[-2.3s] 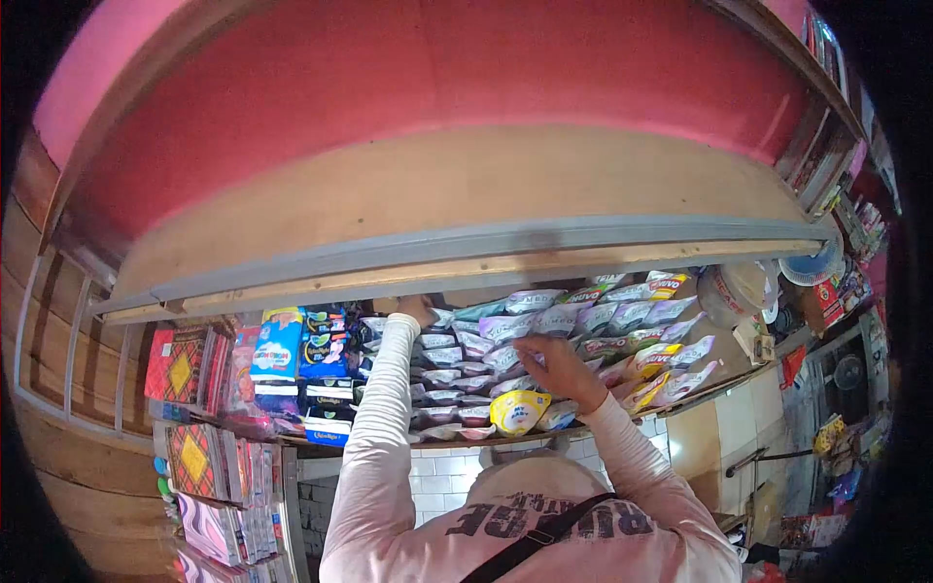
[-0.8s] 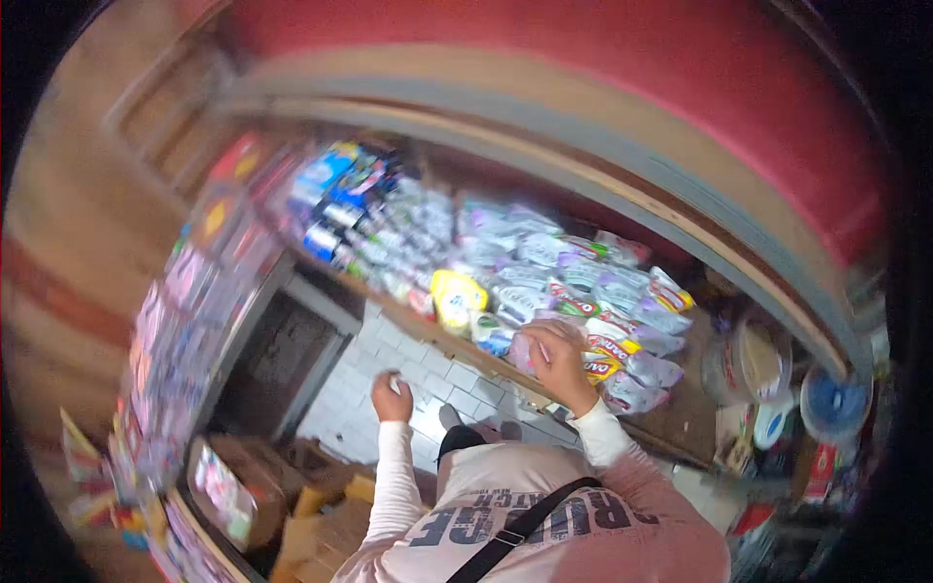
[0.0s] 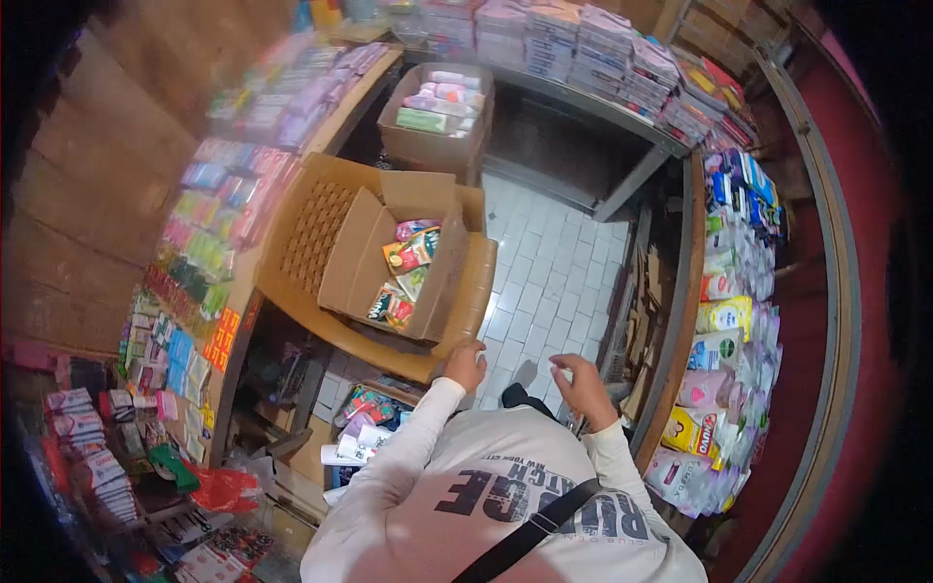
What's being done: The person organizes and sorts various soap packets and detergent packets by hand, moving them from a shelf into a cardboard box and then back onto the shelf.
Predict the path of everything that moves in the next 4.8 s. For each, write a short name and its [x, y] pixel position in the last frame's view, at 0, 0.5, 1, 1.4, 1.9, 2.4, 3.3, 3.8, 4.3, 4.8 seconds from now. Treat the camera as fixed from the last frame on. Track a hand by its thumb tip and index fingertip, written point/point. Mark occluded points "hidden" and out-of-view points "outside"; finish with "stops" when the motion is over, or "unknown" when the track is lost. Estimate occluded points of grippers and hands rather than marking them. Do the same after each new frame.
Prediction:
green and orange Wipol pouch: [413, 251] [413, 251] [413, 251] [420, 253] [414, 235] [407, 205] [557, 260] [655, 385] [676, 564] [661, 536]
green and orange Wipol pouch: [389, 306] [389, 306] [389, 306] [389, 306] [389, 306] [393, 306] [398, 306] [381, 251] [558, 292] [638, 388]
left hand: [480, 358]/[481, 348] [410, 304]/[409, 300] [395, 268]/[390, 273] [403, 261]/[388, 264] [413, 237]/[409, 236] [364, 209]/[372, 203] [399, 303]/[391, 312] [387, 237]/[381, 241] [553, 286]/[556, 286] [628, 383]/[628, 374]
right hand: [556, 370]/[556, 358] [555, 351]/[556, 336] [553, 331]/[555, 319] [544, 310]/[548, 303] [494, 253]/[495, 248] [434, 196]/[433, 196] [570, 263]/[578, 268] [662, 407]/[660, 415] [680, 569]/[677, 573] [664, 543]/[664, 543]

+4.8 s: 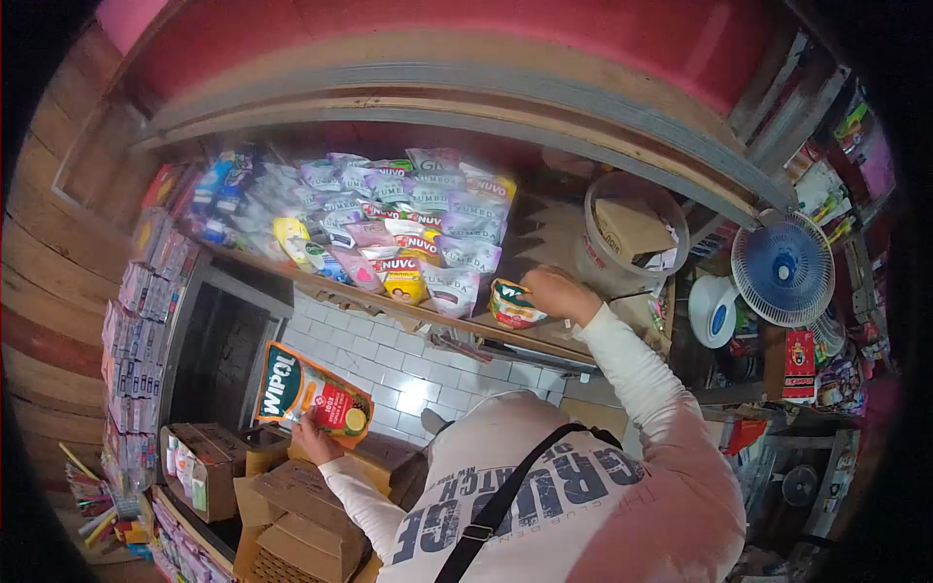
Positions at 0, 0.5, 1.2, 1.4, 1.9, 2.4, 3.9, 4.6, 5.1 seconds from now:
green and orange Wipol pouch: [515, 305] [518, 307] [524, 304] [526, 303] [531, 300] [531, 300] [538, 292] [520, 296] [520, 296]
green and orange Wipol pouch: [313, 396] [347, 370] [532, 313] [559, 306] [584, 248] [567, 240] [527, 251] stops
left hand: [308, 409]/[303, 406] [344, 390]/[345, 388] [512, 340]/[520, 329] [535, 332]/[545, 321] [550, 224]/[555, 206] [538, 214]/[546, 207] [519, 289]/[527, 278] [470, 282]/[461, 268] [363, 446]/[357, 440]
right hand: [524, 298]/[530, 293] [519, 295]/[523, 288] [569, 278]/[549, 266] [582, 278]/[569, 266] [615, 224]/[600, 211] [586, 224]/[580, 218] [542, 245]/[543, 246] [528, 235]/[529, 218] [367, 402]/[359, 386]

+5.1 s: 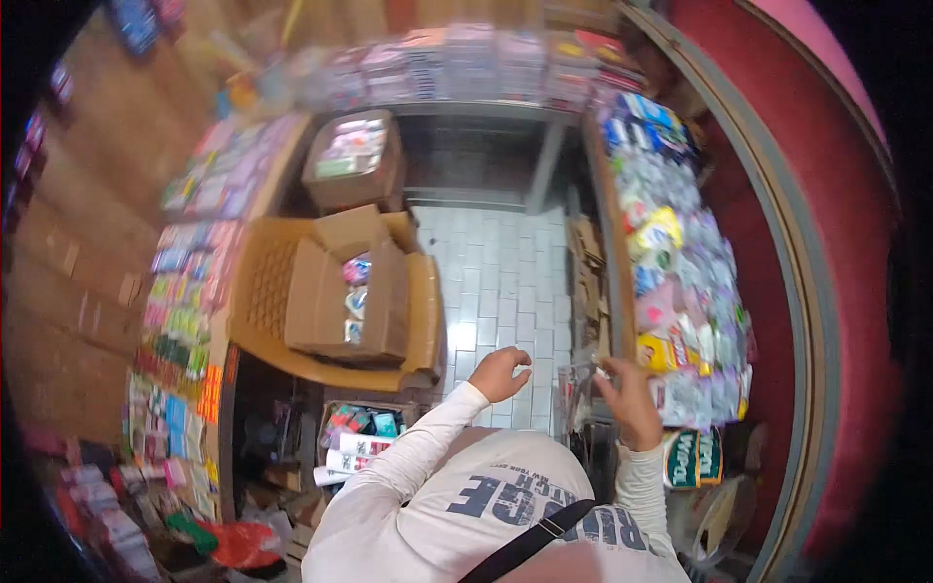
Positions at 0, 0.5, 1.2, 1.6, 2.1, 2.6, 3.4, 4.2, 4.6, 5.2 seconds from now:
white and green Super Pell pouch: [356, 302] [356, 302] [356, 302] [356, 302] [367, 297] [331, 246] [385, 197] [490, 240] [593, 316] [653, 506]
white and green Super Pell pouch: [353, 332] [353, 332] [353, 332] [353, 332] [353, 332] [353, 332] [367, 329] [355, 250] [419, 169] [648, 340]
left hand: [526, 372]/[526, 362] [401, 345]/[396, 343] [357, 315]/[355, 319] [363, 303]/[353, 314] [372, 293]/[373, 300] [337, 259]/[341, 261] [359, 332]/[360, 342] [351, 264]/[352, 268] [407, 166]/[403, 158] [647, 303]/[640, 294]
right hand: [599, 379]/[605, 364] [479, 361]/[480, 345] [454, 278]/[453, 270] [401, 249]/[400, 247] [361, 239]/[360, 238] [325, 224]/[327, 227] [401, 187]/[405, 189] [503, 248]/[516, 255] [593, 330]/[596, 336] [655, 515]/[653, 519]

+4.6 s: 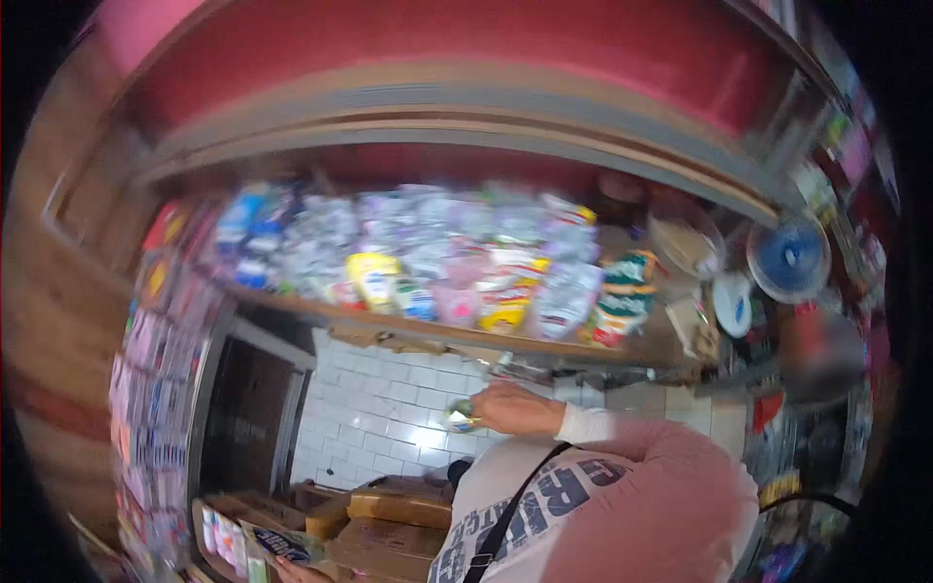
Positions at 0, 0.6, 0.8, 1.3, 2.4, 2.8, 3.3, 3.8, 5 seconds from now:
white and green Super Pell pouch: [464, 417] [672, 363] [691, 333] [678, 327] [748, 322] [748, 322] [694, 323] [692, 324] [662, 340]
white and green Super Pell pouch: [281, 547] [512, 368] [553, 359] [610, 357] [747, 293] [763, 273] [738, 262] [709, 271] hidden
left hand: [278, 557]/[267, 552] [467, 366]/[452, 365] [514, 354]/[499, 352] [572, 352]/[547, 351] [736, 277]/[724, 279] [765, 237]/[753, 233] [679, 316]/[675, 308] [682, 319]/[679, 316] [604, 398]/[594, 389]
right hand: [480, 423]/[486, 416] [683, 359]/[684, 356] [697, 327]/[699, 323] [678, 320]/[680, 315] [748, 292]/[736, 262] [777, 255]/[770, 248] [751, 247]/[752, 249] [721, 258]/[722, 258] [664, 304]/[656, 294]

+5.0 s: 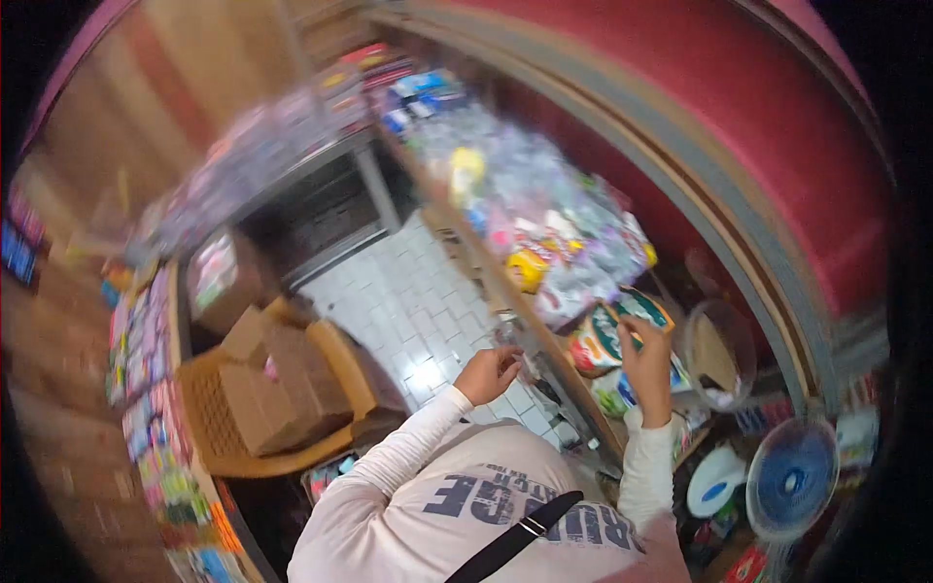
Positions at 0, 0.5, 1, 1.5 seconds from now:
left hand: [516, 367]/[518, 355] [319, 341]/[319, 336] [271, 352]/[270, 356] [282, 335]/[284, 345]
right hand: [623, 331]/[625, 321] [440, 378]/[442, 367] [397, 349]/[402, 343] [399, 344]/[410, 340]

